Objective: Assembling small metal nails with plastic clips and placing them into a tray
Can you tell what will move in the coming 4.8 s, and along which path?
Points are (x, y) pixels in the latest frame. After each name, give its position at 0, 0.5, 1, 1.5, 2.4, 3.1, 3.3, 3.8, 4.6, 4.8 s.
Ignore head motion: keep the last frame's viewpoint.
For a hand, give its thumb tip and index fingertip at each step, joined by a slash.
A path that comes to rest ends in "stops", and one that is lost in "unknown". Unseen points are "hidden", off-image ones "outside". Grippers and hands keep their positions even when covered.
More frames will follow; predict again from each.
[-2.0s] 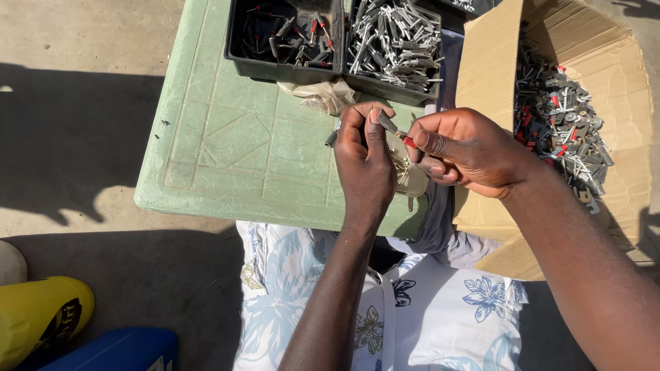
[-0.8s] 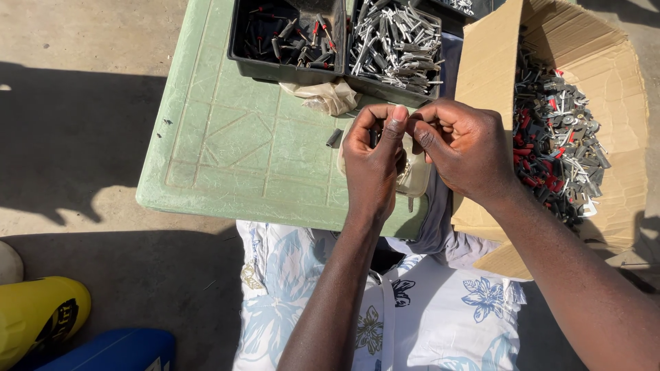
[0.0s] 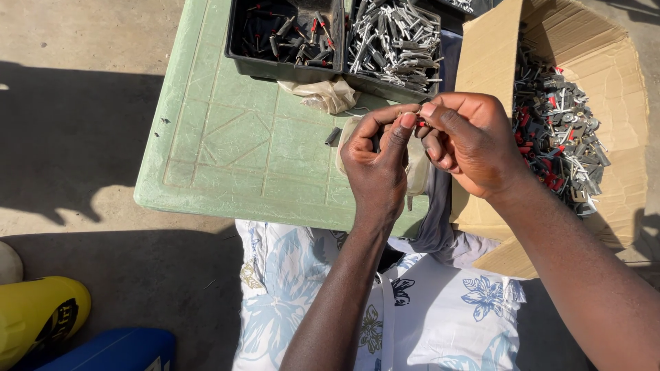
red plastic clip: (421, 123) (509, 114) (581, 107) hidden hidden hidden hidden hidden hidden hidden
brass nail: (415, 114) (413, 131) hidden hidden hidden hidden hidden hidden hidden hidden
gray plastic plug: hidden hidden hidden hidden (384, 120) (396, 116) (400, 115) (409, 112) (414, 118) (443, 109)
red plastic clip with nail: hidden hidden hidden hidden (385, 125) (395, 122) (398, 121) (406, 119) (390, 122) (387, 115)
left hand: (410, 112)/(410, 109) (423, 132)/(428, 123) (396, 116)/(404, 132) (345, 96)/(383, 101) (347, 101)/(373, 94) (399, 114)/(402, 119) (397, 116)/(401, 120) (396, 115)/(395, 104) (383, 108)/(387, 96) (380, 106)/(387, 106)
right hand: (423, 108)/(420, 125) (425, 132)/(423, 147) (588, 103)/(573, 100) (571, 143)/(539, 148) (397, 130)/(391, 120) (400, 127)/(408, 131) (406, 115)/(412, 135) (413, 109)/(409, 127) (418, 116)/(406, 110) (446, 92)/(434, 109)

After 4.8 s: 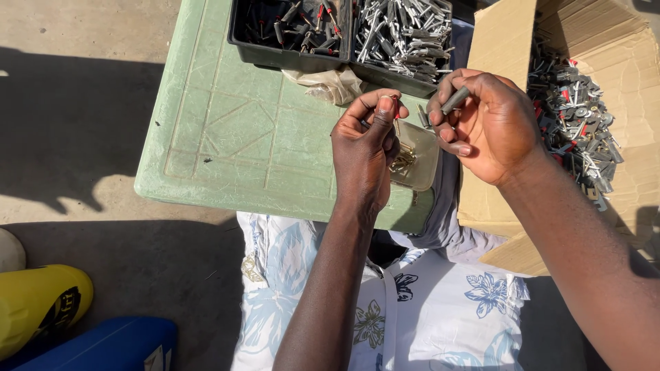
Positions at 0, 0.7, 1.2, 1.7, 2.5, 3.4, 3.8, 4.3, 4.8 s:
red plastic clip with nail: (396, 105) hidden hidden (435, 105) hidden hidden hidden hidden hidden
left hand: (389, 96)/(397, 96) (431, 118)/(419, 121) (423, 108)/(418, 115) (410, 117)/(401, 122) (371, 91)/(381, 106) (380, 98)/(382, 103) (330, 85)/(332, 94) (298, 77)/(306, 69) (364, 106)/(371, 77)
right hand: (459, 82)/(446, 99) (424, 103)/(424, 104) (419, 97)/(419, 98) (443, 85)/(453, 98) (402, 127)/(401, 118) (392, 30)/(395, 15) (313, 6)/outside outside (388, 74)/(382, 64)

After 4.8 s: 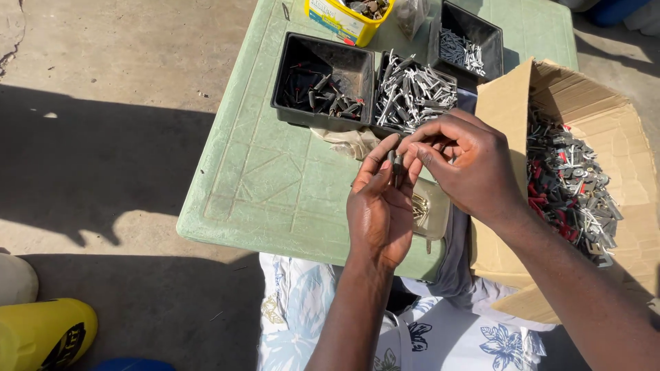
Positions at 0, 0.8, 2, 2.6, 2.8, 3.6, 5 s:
red plastic clip with nail: hidden (429, 193) hidden (586, 155) (499, 147) (421, 164) (424, 164)
left hand: (389, 165)/(395, 142) (439, 164)/(428, 153) (411, 155)/(410, 167) (395, 153)/(405, 126) (413, 158)/(412, 145) (417, 162)/(416, 161) (427, 163)/(425, 157)
right hand: (411, 142)/(406, 133) (423, 179)/(421, 171) (445, 156)/(428, 165) (557, 153)/(556, 157) (492, 155)/(472, 144) (431, 172)/(422, 172) (431, 170)/(427, 170)

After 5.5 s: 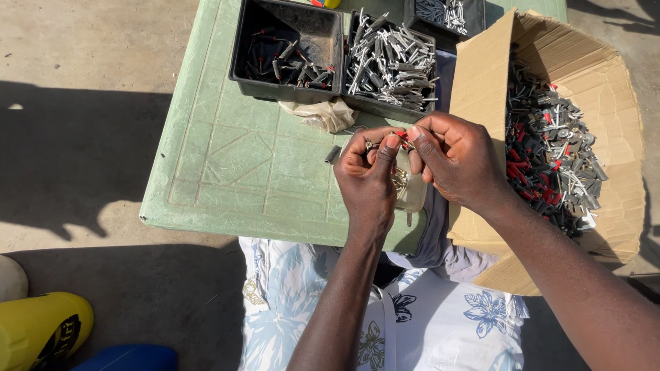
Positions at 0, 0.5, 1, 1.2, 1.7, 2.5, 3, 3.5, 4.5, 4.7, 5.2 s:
red plastic clip with nail: (401, 134) (396, 136) (394, 139) (350, 125) hidden hidden hidden hidden hidden hidden hidden
left hand: (398, 134)/(399, 133) (391, 134)/(396, 133) (396, 137)/(391, 141) (344, 121)/(345, 123) (382, 123)/(412, 129) (341, 160)/(337, 150) (340, 156)/(334, 157) (376, 124)/(390, 150) (382, 130)/(374, 124) (382, 132)/(375, 125) (386, 136)/(388, 141)
right hand: (410, 128)/(403, 146) (406, 134)/(401, 155) (423, 120)/(420, 138) (407, 144)/(405, 141) (510, 105)/(509, 101) (403, 146)/(398, 142) (411, 121)/(416, 111) (479, 118)/(484, 122) (384, 139)/(392, 124) (386, 144)/(390, 135) (398, 131)/(395, 141)

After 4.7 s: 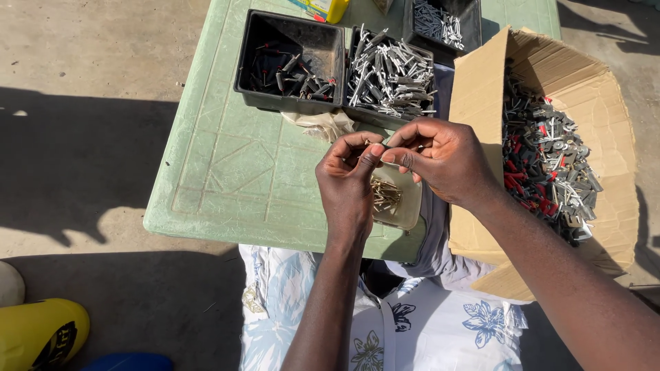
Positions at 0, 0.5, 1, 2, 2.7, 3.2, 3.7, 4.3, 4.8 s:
gray plastic plug: (387, 143) (397, 151) (405, 134) hidden (445, 174) hidden hidden hidden hidden
red plastic clip: (396, 149) (398, 154) (412, 156) (449, 164) (448, 184) (435, 158) (579, 141) hidden hidden
left hand: (383, 143)/(376, 135) (387, 147)/(389, 152) (354, 135)/(356, 129) (442, 168)/(446, 171) (435, 174)/(429, 184) (427, 162)/(423, 170) (395, 165)/(387, 159) (279, 128)/(300, 125) (243, 132)/(268, 128)
right hand: (387, 154)/(391, 146) (398, 142)/(395, 152) (410, 132)/(399, 128) (458, 171)/(425, 138) (460, 165)/(437, 168) (454, 146)/(426, 163) (548, 138)/(562, 146) (370, 110)/(373, 109) (276, 97)/(294, 59)

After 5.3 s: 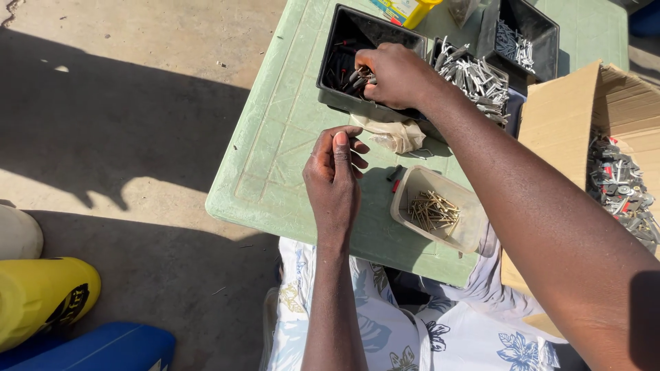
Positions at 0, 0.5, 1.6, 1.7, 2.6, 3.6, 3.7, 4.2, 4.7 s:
handful of nails with plastic clips: (363, 76) (433, 75) (468, 176) (466, 176) (458, 181) (460, 182) (467, 181) (465, 186) (480, 192)
gray plastic plug: hidden hidden (491, 152) (488, 155) (476, 173) (481, 171) (482, 170) (513, 162) hidden
red plastic clip with nail: hidden hidden (482, 144) (478, 149) (463, 163) (472, 161) (474, 158) (462, 172) (487, 180)
left hand: (339, 134)/(361, 134) (382, 135)/(383, 107) (483, 156)/(474, 153) (484, 156)/(472, 148) (468, 158)/(474, 163) (480, 164)/(476, 170) (482, 159)/(479, 161) (451, 156)/(459, 167) (483, 167)/(486, 175)
right hand: (371, 89)/(365, 74) (419, 94)/(419, 77) (489, 161)/(471, 135) (483, 164)/(474, 142) (480, 170)/(473, 180) (481, 171)/(473, 183) (484, 167)/(475, 181) (521, 155)/(503, 160) outside/(653, 171)

